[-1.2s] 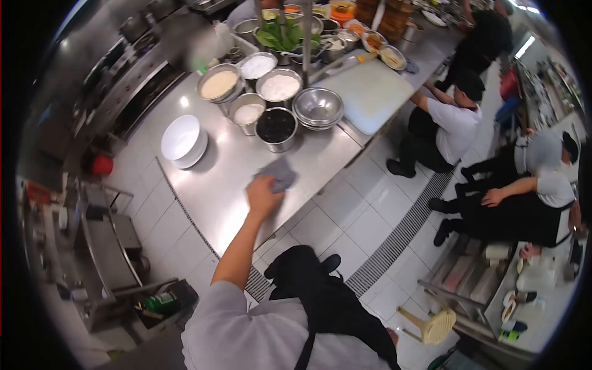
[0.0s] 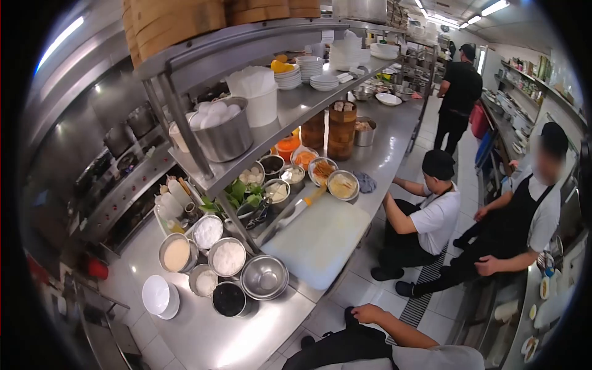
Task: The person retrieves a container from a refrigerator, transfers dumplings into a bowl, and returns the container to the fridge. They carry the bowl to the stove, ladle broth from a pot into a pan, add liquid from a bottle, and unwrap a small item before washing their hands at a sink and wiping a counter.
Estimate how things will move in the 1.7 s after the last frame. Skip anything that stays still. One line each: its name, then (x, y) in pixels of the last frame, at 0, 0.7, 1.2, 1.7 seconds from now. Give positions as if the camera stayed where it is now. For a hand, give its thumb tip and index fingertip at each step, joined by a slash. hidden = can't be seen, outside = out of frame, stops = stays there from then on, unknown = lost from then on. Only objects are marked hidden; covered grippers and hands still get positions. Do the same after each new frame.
grey wiping cloth: hidden (267, 329) (245, 334) (245, 334)
left hand: outside/(208, 369) (272, 327)/(261, 329) (307, 328)/(295, 321) (305, 321)/(304, 312)
right hand: (355, 315)/(352, 310) (334, 306)/(324, 307) (353, 277)/(352, 276) (414, 334)/(412, 335)

